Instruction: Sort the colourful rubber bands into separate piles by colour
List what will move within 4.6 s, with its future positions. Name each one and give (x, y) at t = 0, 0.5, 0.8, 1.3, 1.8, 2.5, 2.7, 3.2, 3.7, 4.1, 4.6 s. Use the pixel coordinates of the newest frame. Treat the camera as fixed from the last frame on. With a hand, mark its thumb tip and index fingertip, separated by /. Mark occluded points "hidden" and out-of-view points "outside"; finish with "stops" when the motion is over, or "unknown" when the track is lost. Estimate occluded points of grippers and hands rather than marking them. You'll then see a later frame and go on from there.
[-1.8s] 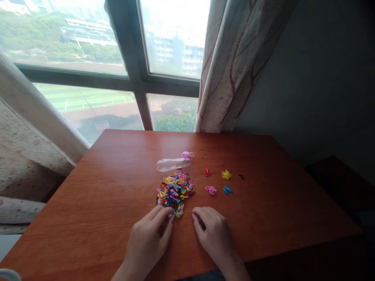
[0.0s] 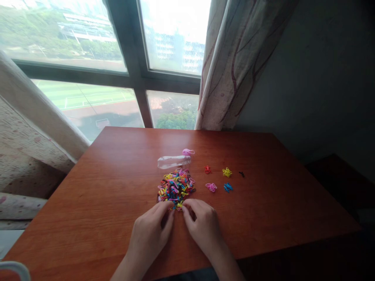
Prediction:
yellow rubber band: (180, 205) (219, 180) (229, 172) (229, 172) hidden hidden hidden hidden hidden hidden hidden
blue rubber band: hidden hidden hidden hidden hidden (171, 212) (170, 212) (181, 211) (182, 212) (189, 211) (229, 189)
left hand: (170, 212)/(174, 208) (170, 213)/(176, 208) (170, 213)/(175, 208) (170, 213)/(176, 208) (173, 213)/(175, 213) (165, 217)/(167, 214) (166, 218)/(167, 216) (173, 217)/(177, 215) (174, 218)/(179, 215) (175, 219)/(180, 214) (173, 216)/(178, 212)
right hand: (186, 207)/(182, 209) (222, 184)/(219, 185) (232, 173)/(231, 175) (233, 174)/(232, 174) (202, 206)/(196, 206) (200, 207)/(194, 209) (200, 207)/(194, 209) (197, 211)/(192, 208) (193, 214)/(189, 209) (197, 213)/(193, 216) (233, 193)/(232, 192)

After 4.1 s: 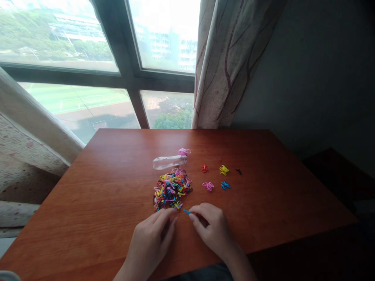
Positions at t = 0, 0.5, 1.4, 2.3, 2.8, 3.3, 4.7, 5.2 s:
blue rubber band: (186, 212) (227, 188) hidden hidden hidden hidden hidden hidden
yellow rubber band: hidden hidden hidden (179, 206) (198, 181) (214, 161) (221, 168) hidden
left hand: (172, 221)/(177, 215) (170, 218)/(175, 214) (164, 216)/(166, 211) (174, 209)/(177, 209) (221, 168)/(218, 168) (196, 177)/(197, 176) (167, 221)/(174, 218) (166, 218)/(172, 214)
right hand: (194, 213)/(190, 216) (230, 191)/(230, 190) (205, 207)/(200, 209) (204, 207)/(200, 209) (205, 207)/(200, 208) (204, 206)/(199, 208) (223, 168)/(222, 168) (186, 211)/(183, 211)

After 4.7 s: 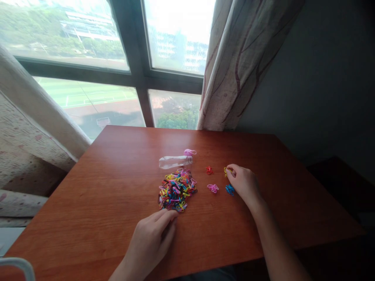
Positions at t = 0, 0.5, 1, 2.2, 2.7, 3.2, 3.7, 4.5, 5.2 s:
blue rubber band: hidden hidden hidden hidden (176, 209) (176, 209) (176, 209) (181, 213) (228, 189)
left hand: (172, 221)/(179, 218) (170, 217)/(177, 213) (171, 215)/(176, 211) (170, 216)/(175, 210) (167, 212)/(171, 208) (170, 212)/(173, 209) (170, 212)/(171, 212) (173, 217)/(177, 215) (172, 216)/(178, 212)
right hand: (228, 171)/(227, 171) (191, 212)/(187, 211) (187, 208)/(185, 213) (235, 196)/(233, 197) (232, 198)/(230, 197) (201, 207)/(197, 209) (202, 207)/(197, 209) (196, 212)/(192, 211) (230, 195)/(228, 193)

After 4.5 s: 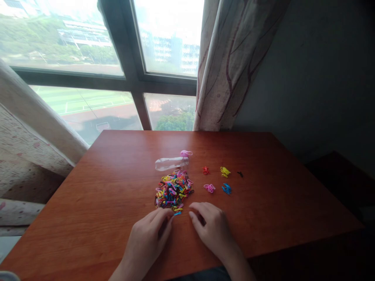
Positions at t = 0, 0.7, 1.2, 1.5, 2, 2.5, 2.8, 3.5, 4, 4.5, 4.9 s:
blue rubber band: (178, 214) (224, 188) hidden hidden hidden hidden hidden hidden hidden hidden hidden
yellow rubber band: hidden hidden (178, 211) (178, 211) (177, 211) (178, 209) (186, 202) (224, 174) hidden hidden hidden
yellow rubber band: hidden hidden hidden hidden hidden hidden (171, 210) (185, 196) (195, 188) (205, 179) (211, 173)
right hand: (193, 213)/(189, 212) (227, 194)/(224, 193) (223, 197)/(221, 195) (190, 211)/(186, 212) (186, 213)/(180, 214) (186, 211)/(183, 214) (192, 203)/(190, 208) (227, 178)/(226, 180) (199, 211)/(196, 216) (201, 210)/(196, 213) (202, 210)/(197, 213)

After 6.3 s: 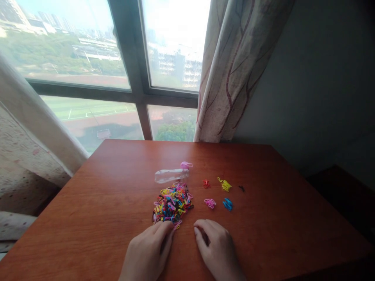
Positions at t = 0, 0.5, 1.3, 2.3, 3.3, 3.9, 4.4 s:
pink rubber band: hidden (178, 226) (181, 224) (180, 226) (213, 206) hidden hidden
pink rubber band: hidden hidden (178, 224) (176, 227) (178, 226) (208, 201) (208, 201)
left hand: (170, 231)/(173, 233) (167, 234)/(175, 234) (167, 231)/(171, 229) (168, 232)/(173, 231) (170, 234)/(173, 234) (201, 208)/(201, 211) (201, 204)/(200, 208)
right hand: (199, 228)/(194, 231) (186, 227)/(180, 226) (187, 225)/(184, 229) (187, 226)/(184, 231) (215, 212)/(213, 211) (206, 224)/(204, 231) (207, 225)/(202, 230)

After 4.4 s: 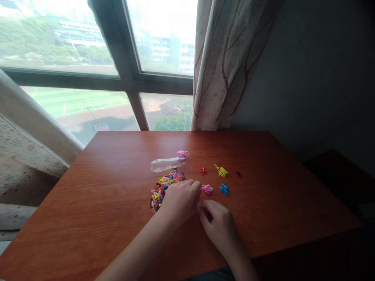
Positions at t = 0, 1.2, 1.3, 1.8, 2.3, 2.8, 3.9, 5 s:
yellow rubber band: hidden (171, 211) (171, 211) (175, 212) (218, 166) (215, 166) hidden hidden
left hand: (197, 191)/(196, 194) (164, 215)/(166, 214) (165, 215)/(166, 214) (167, 216)/(170, 218) (214, 167)/(214, 168) (212, 169)/(212, 168) (159, 214)/(162, 213) (159, 213)/(163, 210)
right hand: (203, 208)/(199, 213) (201, 207)/(198, 211) (201, 207)/(198, 211) (201, 207)/(198, 210) (202, 207)/(197, 208) (202, 207)/(197, 209) (188, 203)/(183, 200) (189, 203)/(185, 203)

